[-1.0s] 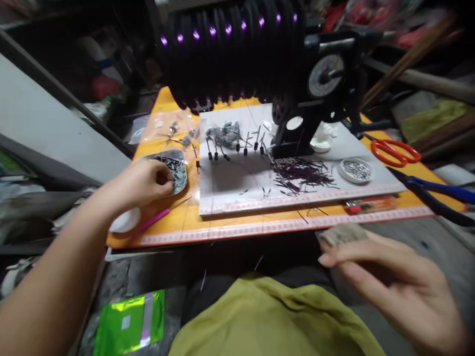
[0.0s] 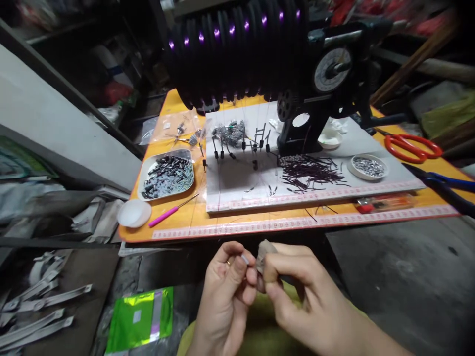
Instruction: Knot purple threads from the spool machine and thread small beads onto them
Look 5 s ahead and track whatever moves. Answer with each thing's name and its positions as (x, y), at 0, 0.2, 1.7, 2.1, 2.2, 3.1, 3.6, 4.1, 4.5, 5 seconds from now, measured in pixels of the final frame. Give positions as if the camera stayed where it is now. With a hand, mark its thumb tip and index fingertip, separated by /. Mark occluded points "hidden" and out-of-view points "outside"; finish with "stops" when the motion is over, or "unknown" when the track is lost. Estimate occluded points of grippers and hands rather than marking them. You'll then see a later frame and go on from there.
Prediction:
orange lighter with red button: (384, 204) (384, 204) (384, 204) (384, 204) (384, 204) (384, 204) (384, 204) (384, 204) (386, 219) (322, 270)
thin purple thread: (256, 267) (255, 267) (262, 257) (265, 258) (265, 258) (307, 247) (297, 243) (306, 251) (294, 247) (297, 263)
right hand: (267, 285)/(284, 307) (265, 285)/(281, 306) (294, 253)/(284, 238) (333, 228)/(326, 216) (330, 228)/(322, 219) (328, 243)/(329, 242) (318, 238)/(306, 244) (370, 225)/(365, 212) (405, 226)/(385, 208) (328, 247)/(324, 297)

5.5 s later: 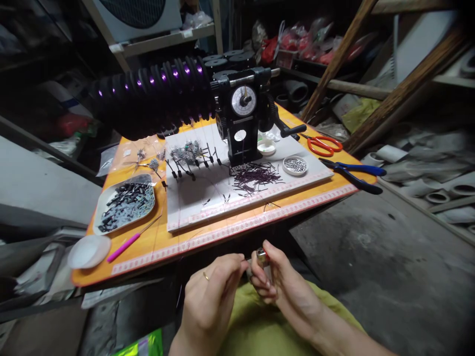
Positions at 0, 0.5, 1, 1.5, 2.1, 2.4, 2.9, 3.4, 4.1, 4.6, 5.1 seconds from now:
orange lighter with red button: (263, 260) (259, 265) (299, 240) (316, 194) stops
thin purple thread: (248, 261) (249, 261) (250, 267) (245, 264) (244, 260) (221, 274) (211, 274) (229, 262) (234, 257) (230, 261) (230, 264)
small black tube bead: hidden hidden hidden hidden hidden hidden (212, 275) (228, 259) (234, 257) hidden hidden
left hand: (236, 268)/(246, 268) (243, 269)/(249, 271) (243, 269)/(236, 268) (246, 260)/(226, 264) (234, 270)/(215, 257) (162, 312)/(186, 237) (195, 295)/(200, 244) (222, 266)/(225, 271) (231, 259)/(232, 262) (234, 270)/(228, 272) (235, 274)/(227, 275)
right hand: (261, 240)/(265, 279) (258, 246)/(261, 287) (308, 229)/(283, 244) (310, 201)/(306, 182) (246, 261)/(246, 264) (227, 278)/(227, 277) (220, 275)/(213, 278) (233, 266)/(232, 264) (235, 254)/(239, 250) (231, 257)/(233, 244) (230, 260)/(232, 247)

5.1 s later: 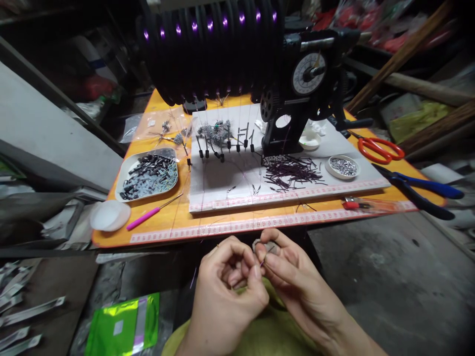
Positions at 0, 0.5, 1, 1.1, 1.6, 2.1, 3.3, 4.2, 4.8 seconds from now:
orange lighter with red button: (367, 206) (367, 206) (367, 206) (367, 206) (367, 206) (367, 206) (367, 206) (361, 217) (279, 255)
thin purple thread: (260, 262) (261, 265) (260, 264) (260, 264) (261, 266) (260, 262) (261, 260) (256, 256) (252, 245)
left hand: (263, 273)/(256, 273) (261, 274)/(254, 275) (255, 270)/(255, 275) (253, 269)/(255, 276) (249, 272)/(257, 279) (249, 268)/(259, 273) (270, 267)/(265, 251) (250, 236)/(242, 237) (250, 243)/(241, 243)
right hand: (266, 259)/(264, 243) (265, 260)/(263, 244) (264, 259)/(267, 245) (264, 259)/(267, 244) (265, 261)/(268, 242) (262, 263)/(265, 238) (271, 266)/(275, 224) (372, 226)/(362, 207) (278, 233)/(274, 276)

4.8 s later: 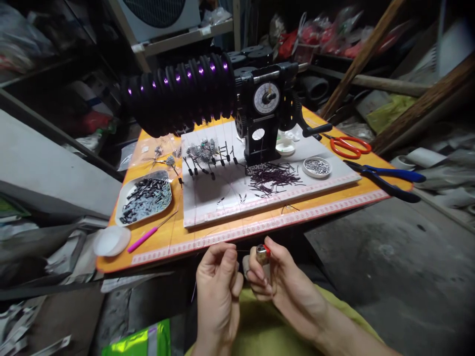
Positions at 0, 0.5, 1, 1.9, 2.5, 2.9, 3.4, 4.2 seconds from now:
orange lighter with red button: (263, 256) (260, 260) (265, 258) (338, 195) stops
thin purple thread: (240, 250) (242, 252) (241, 252) (264, 270) (245, 290) (237, 301) (243, 281) (254, 272)
left hand: (236, 248)/(231, 250) (239, 251)/(234, 254) (236, 250)/(232, 254) (263, 270)/(264, 273) (230, 248)/(207, 226) (216, 244)/(222, 227) (244, 280)/(232, 242) (249, 281)/(257, 273)
right hand: (262, 236)/(264, 277) (257, 241)/(260, 279) (270, 236)/(266, 278) (273, 268)/(258, 268) (256, 291)/(245, 301) (245, 302)/(238, 314) (256, 278)/(243, 286) (266, 270)/(254, 273)

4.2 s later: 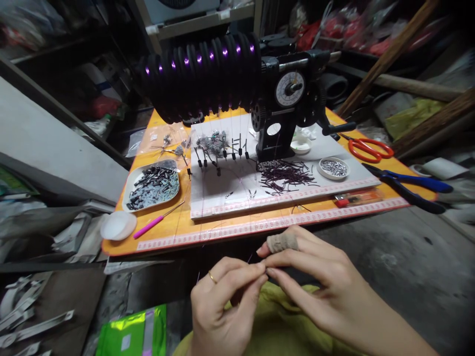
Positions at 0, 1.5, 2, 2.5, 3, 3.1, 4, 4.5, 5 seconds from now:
thin purple thread: (263, 269) (261, 255) (260, 260) (259, 262) (260, 264) (261, 264) (251, 265) (253, 266) (255, 269)
left hand: (256, 278)/(268, 271) (256, 256)/(257, 268) (257, 262)/(259, 272) (259, 265)/(258, 275) (259, 270)/(258, 279) (259, 269)/(258, 278) (245, 273)/(248, 275) stops
right hand: (276, 269)/(264, 270) (263, 252)/(259, 253) (262, 255)/(259, 260) (260, 257)/(257, 263) (260, 258)/(258, 265) (260, 260)/(259, 265) (258, 261)/(258, 264) (254, 266)/(254, 267) (256, 270)/(257, 269)

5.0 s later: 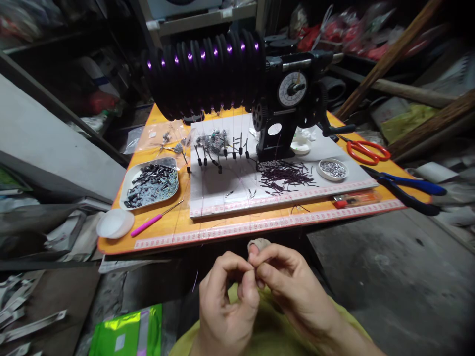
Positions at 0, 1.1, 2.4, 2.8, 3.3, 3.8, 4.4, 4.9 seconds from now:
thin purple thread: (255, 268) (255, 258) (251, 255) (253, 256) (254, 258) (261, 258) (247, 259) (247, 260)
small silver bead: hidden hidden hidden hidden hidden (337, 189) (260, 256) (255, 262)
left hand: (247, 273)/(251, 276) (240, 266)/(247, 264) (242, 261)/(248, 261) (243, 258)/(248, 260) (241, 267)/(252, 270) (262, 256)/(251, 261) (239, 255)/(237, 258) (234, 256)/(233, 260)
right hand: (257, 270)/(257, 268) (266, 259)/(259, 249) (346, 184)/(335, 173) (333, 165)/(332, 169) (332, 165)/(328, 170) (338, 192)/(343, 190) (264, 259)/(270, 258) (261, 265)/(261, 264)

